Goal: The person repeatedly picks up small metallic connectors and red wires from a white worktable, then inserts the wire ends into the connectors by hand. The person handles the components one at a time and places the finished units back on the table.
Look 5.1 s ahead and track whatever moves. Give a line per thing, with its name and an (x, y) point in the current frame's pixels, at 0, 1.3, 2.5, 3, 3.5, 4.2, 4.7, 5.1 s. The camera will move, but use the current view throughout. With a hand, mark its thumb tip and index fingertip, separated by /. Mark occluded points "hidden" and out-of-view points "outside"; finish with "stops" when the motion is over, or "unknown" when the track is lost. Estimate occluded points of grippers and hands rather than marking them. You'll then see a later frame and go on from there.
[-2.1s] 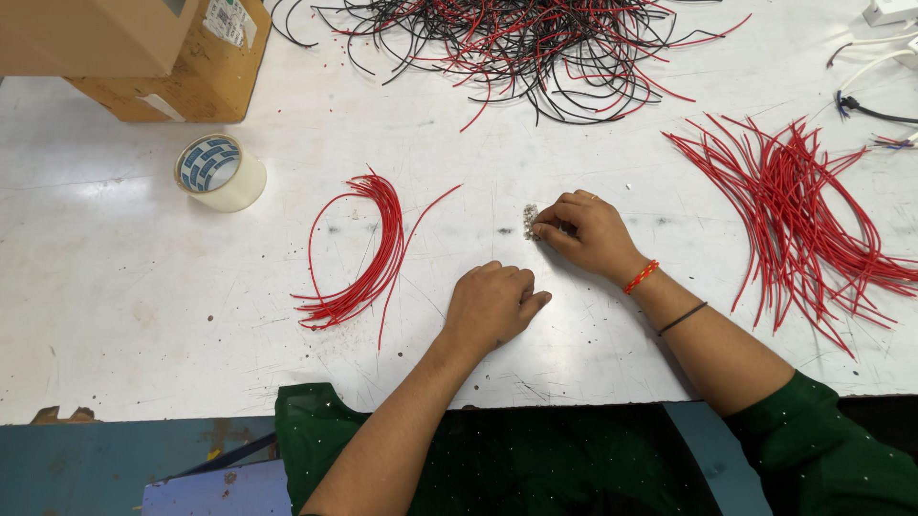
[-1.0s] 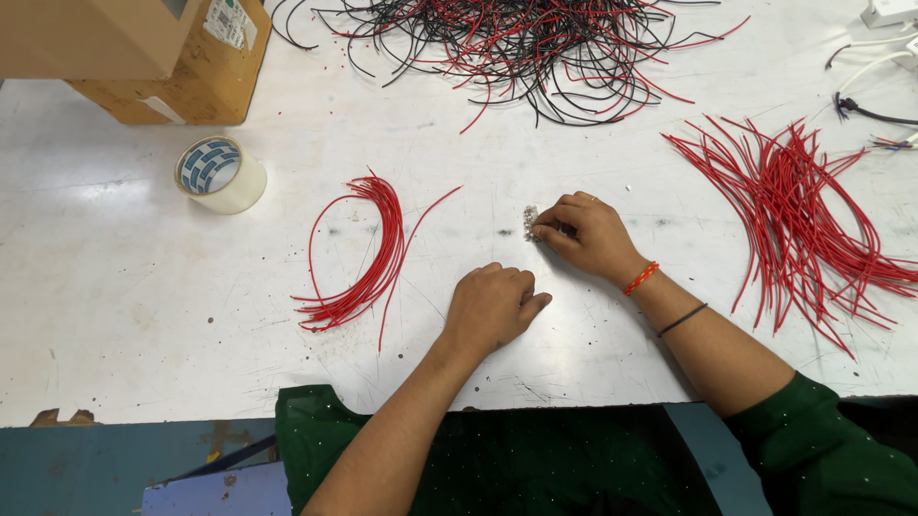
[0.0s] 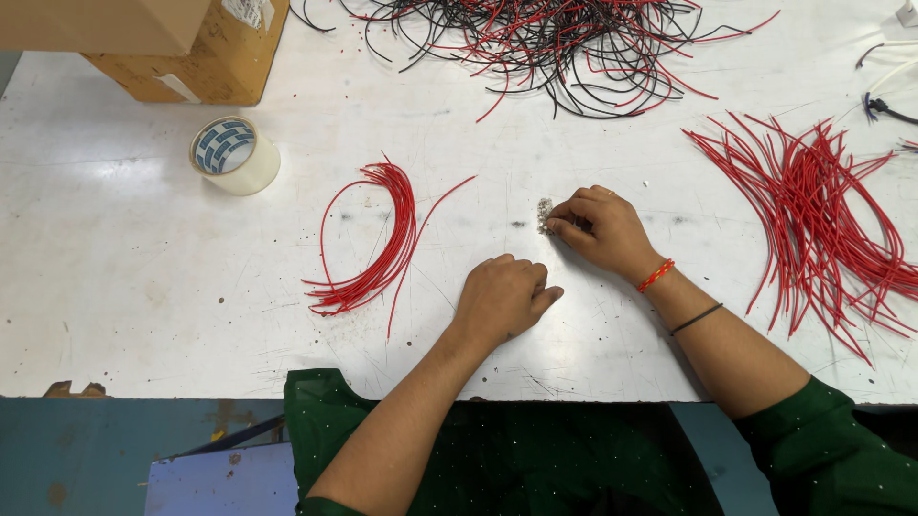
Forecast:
thin red wire: (415, 245) (415, 245) (540, 276) (547, 271) (541, 310) (502, 323) (496, 296) (493, 294)
left hand: (558, 294)/(532, 301) (530, 292)/(509, 291) unknown
right hand: (551, 225)/(554, 221) (551, 227)/(555, 221) (558, 279)/(559, 272) (561, 259)/(550, 257) (552, 269)/(544, 274) (531, 277)/(523, 282) (526, 279)/(518, 286) (524, 278)/(517, 288)

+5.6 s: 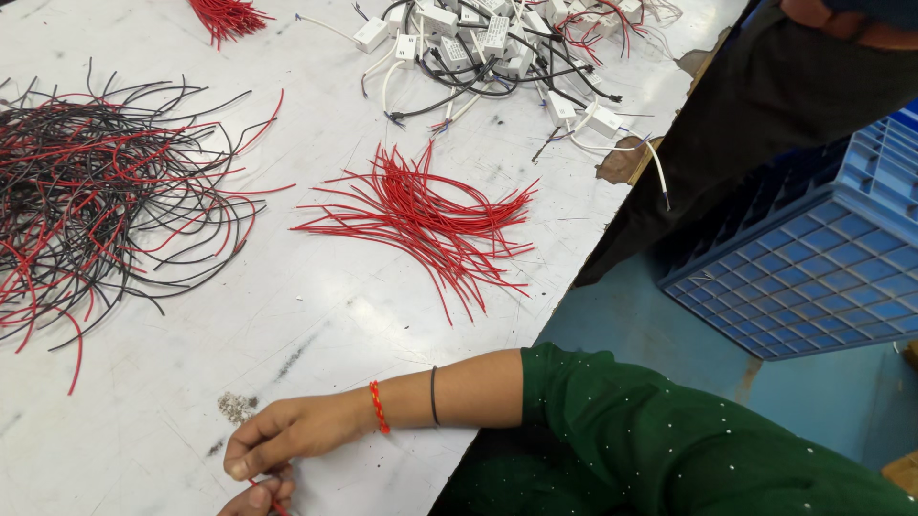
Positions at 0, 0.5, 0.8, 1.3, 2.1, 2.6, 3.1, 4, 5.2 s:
thin red wire: (273, 502) (251, 485) hidden hidden outside outside (264, 422) outside outside
left hand: (269, 473)/(278, 477) (264, 475)/(275, 480) (268, 471)/(277, 478) (270, 471)/(280, 479) (287, 475)/(289, 481) (196, 489)/(200, 503) outside/(152, 504) (277, 473)/(305, 463) (284, 473)/(273, 499)
right hand: (247, 469)/(244, 484) (247, 470)/(237, 481) (253, 478)/(253, 488) (251, 484)/(257, 494) (264, 460)/(261, 467) (272, 513)/outside (274, 431)/(255, 434) (250, 471)/(253, 482) (238, 471)/(252, 478)

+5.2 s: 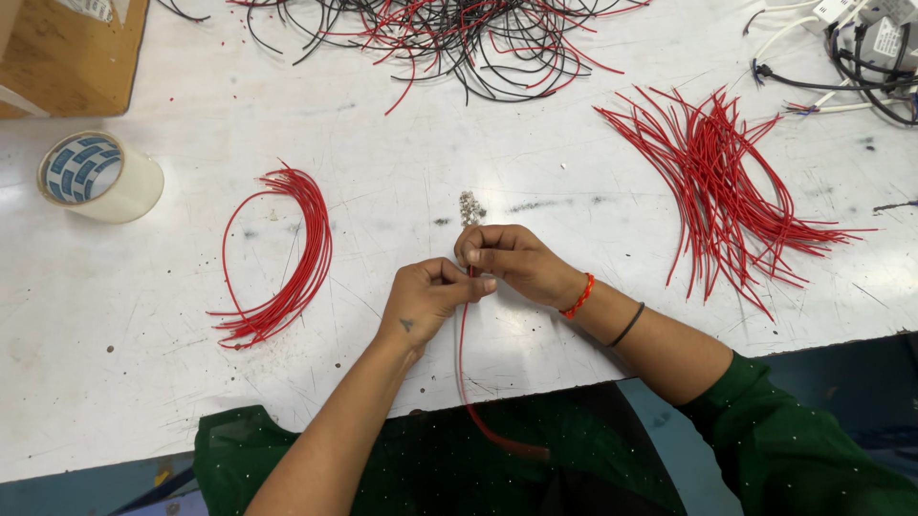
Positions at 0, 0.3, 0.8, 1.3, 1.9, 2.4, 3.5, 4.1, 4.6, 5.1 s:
thin red wire: (462, 384) (466, 348) hidden hidden hidden hidden hidden hidden hidden hidden
thin red wire: hidden hidden hidden hidden (254, 210) (294, 270) (450, 317) (368, 340) (460, 353) (519, 338)
left hand: (491, 283)/(471, 292) (479, 264)/(460, 277) (418, 223)/(422, 231) (317, 244)/(304, 253) (255, 229)/(257, 230) (295, 218)/(289, 207) (450, 243)/(455, 240) (465, 263)/(468, 265) (482, 270)/(481, 281) (488, 264)/(488, 280)
right hand: (473, 252)/(475, 265) (486, 224)/(463, 240) (549, 247)/(529, 244) (570, 194)/(574, 177) (456, 230)/(459, 227) (461, 232)/(456, 229) (464, 247)/(457, 255) (468, 244)/(462, 249) (477, 246)/(477, 250) (477, 239)/(480, 248)

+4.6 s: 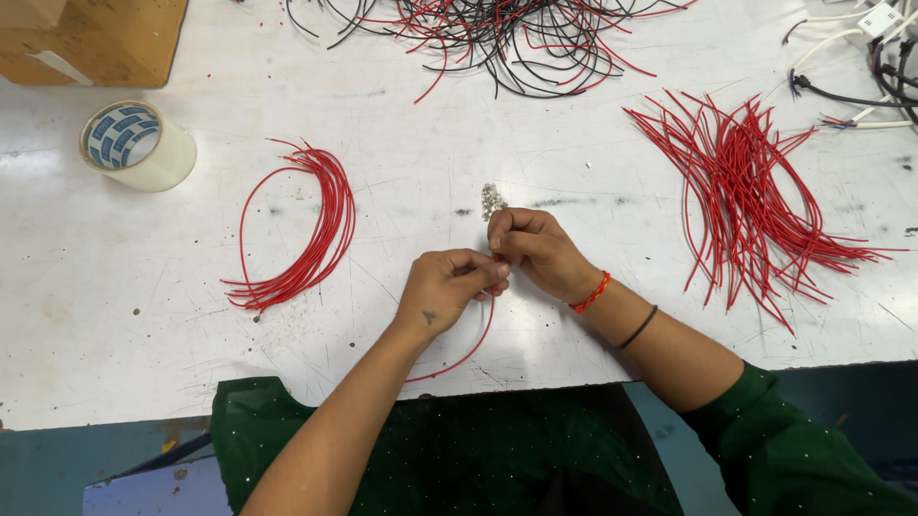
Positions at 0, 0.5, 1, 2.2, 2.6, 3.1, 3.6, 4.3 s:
thin red wire: (475, 348) (535, 339) (493, 337) (447, 341) (474, 376) (506, 310) (511, 286) (527, 344)
left hand: (504, 267)/(502, 279) (511, 261)/(509, 278) (510, 262)/(499, 279) (508, 267)/(493, 277) (504, 266)/(486, 274) (476, 237)/(465, 244) (450, 220)/(467, 236) (494, 264)/(508, 268)
right hand: (501, 242)/(500, 246) (501, 235)/(503, 245) (495, 236)/(496, 246) (494, 236)/(493, 250) (491, 235)/(489, 249) (485, 270)/(468, 273) (510, 284)/(508, 289) (509, 227)/(498, 225)

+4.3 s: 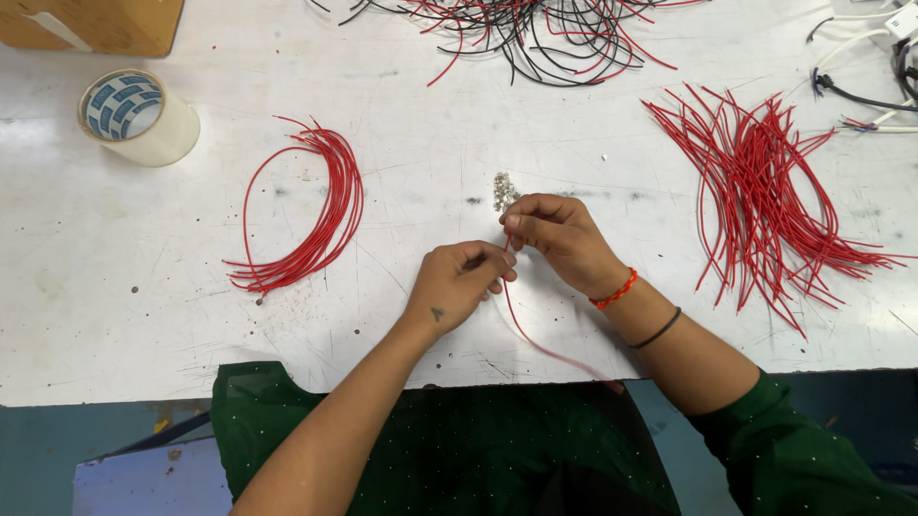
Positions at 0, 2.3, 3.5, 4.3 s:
thin red wire: (531, 341) hidden (480, 347) (691, 254)
right hand: (516, 221)/(505, 219) (487, 266)/(480, 281) (523, 236)/(495, 252) (695, 296)/(685, 292)

